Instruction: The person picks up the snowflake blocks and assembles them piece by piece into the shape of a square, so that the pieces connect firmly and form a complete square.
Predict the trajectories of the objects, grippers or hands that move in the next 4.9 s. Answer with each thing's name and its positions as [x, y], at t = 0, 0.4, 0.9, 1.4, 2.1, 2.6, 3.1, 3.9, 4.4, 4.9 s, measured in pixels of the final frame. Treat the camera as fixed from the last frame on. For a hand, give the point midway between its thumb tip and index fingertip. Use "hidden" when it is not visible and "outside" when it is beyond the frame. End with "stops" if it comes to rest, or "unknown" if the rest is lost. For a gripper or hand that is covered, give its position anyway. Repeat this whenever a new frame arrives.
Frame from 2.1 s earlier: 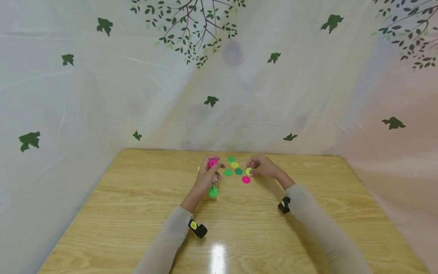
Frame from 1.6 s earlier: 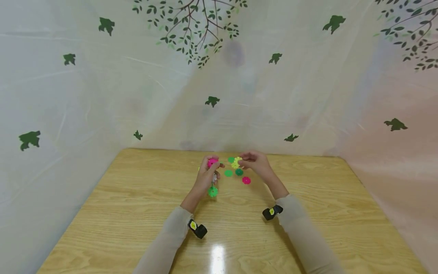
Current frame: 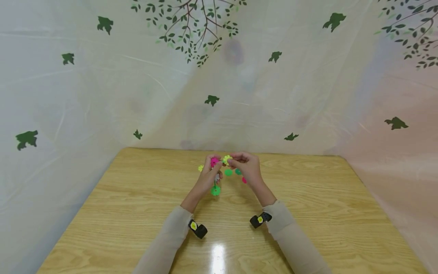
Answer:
multicolored snowflake block assembly: [217, 178] [218, 179] [217, 179] [216, 182] [218, 187] stops
yellow snowflake block: [227, 160] [227, 160] [226, 161] [225, 166] [224, 169] stops
dark green snowflake block: [239, 172] [239, 172] [239, 172] [239, 172] [239, 172] [239, 172] [239, 172] [238, 170] [238, 171] [232, 166]
left hand: [221, 159] [222, 159] [221, 160] [220, 164] [222, 169] stops
right hand: [229, 158] [229, 158] [229, 159] [228, 164] [226, 166] [226, 166] [238, 166] [240, 171] [239, 169] [234, 166]

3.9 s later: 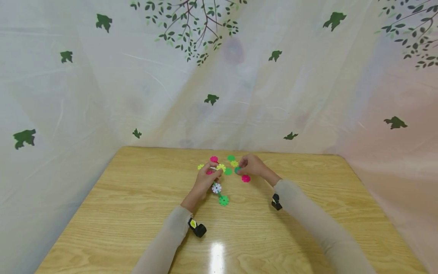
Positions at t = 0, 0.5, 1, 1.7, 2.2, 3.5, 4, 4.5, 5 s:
right hand: [239, 170] [239, 169] [233, 165] [231, 166] [231, 168] [231, 168] [232, 170] [231, 170] [228, 168]

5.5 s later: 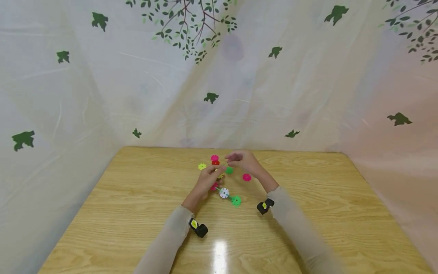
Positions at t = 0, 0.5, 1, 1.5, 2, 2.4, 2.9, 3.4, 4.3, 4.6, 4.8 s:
multicolored snowflake block assembly: [224, 193] [227, 191] [229, 190] [231, 189] [231, 189] [232, 188] [232, 188] [232, 190] [236, 193] stops
dark green snowflake block: hidden hidden hidden hidden [222, 163] hidden hidden hidden hidden hidden [224, 172]
light green snowflake block: [229, 170] [227, 170] [229, 168] [230, 160] [229, 157] [226, 159] [226, 159] [224, 162] stops
right hand: [228, 161] [229, 168] [230, 170] [230, 158] [229, 155] [226, 155] [226, 157] [225, 159] [225, 161] [226, 160] [231, 159]

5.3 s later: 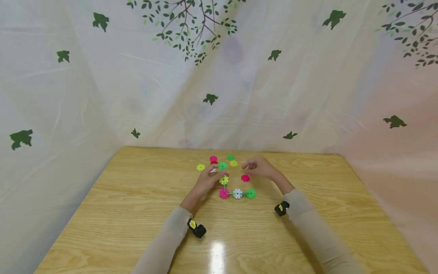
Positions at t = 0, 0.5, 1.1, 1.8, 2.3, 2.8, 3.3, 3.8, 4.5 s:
pink snowflake block: [245, 178] [245, 178] [242, 175] [232, 167] [232, 166] [231, 166] [231, 168] stops
right hand: [244, 171] [246, 178] [242, 174] [233, 168] [232, 167] [231, 168] stops

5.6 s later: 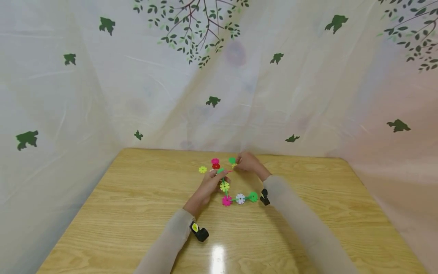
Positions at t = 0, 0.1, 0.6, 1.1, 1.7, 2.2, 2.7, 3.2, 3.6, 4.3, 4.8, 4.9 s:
yellow snowflake block: [235, 166] [234, 167] [237, 172] [236, 169] [236, 170] [234, 170] [234, 171] [233, 170] [231, 172] stops
right hand: [236, 167] [237, 168] [238, 170] [237, 166] [237, 168] [235, 168] [235, 168] [235, 168] [232, 169] [237, 157] stops

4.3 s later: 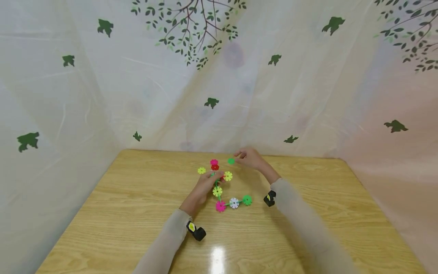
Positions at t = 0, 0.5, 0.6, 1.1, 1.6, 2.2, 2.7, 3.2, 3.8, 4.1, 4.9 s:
dark green snowflake block: [216, 184] [217, 185] [216, 185] [217, 185] hidden hidden hidden hidden hidden hidden [213, 192]
light green snowflake block: [231, 161] [231, 161] [231, 161] [232, 162] [230, 167] [235, 173] [236, 171] [235, 174] [236, 175] [236, 175] [228, 177]
right hand: [236, 158] [237, 161] [237, 161] [233, 163] [231, 166] [236, 172] [238, 170] [237, 175] [237, 176] [237, 176] [229, 177]

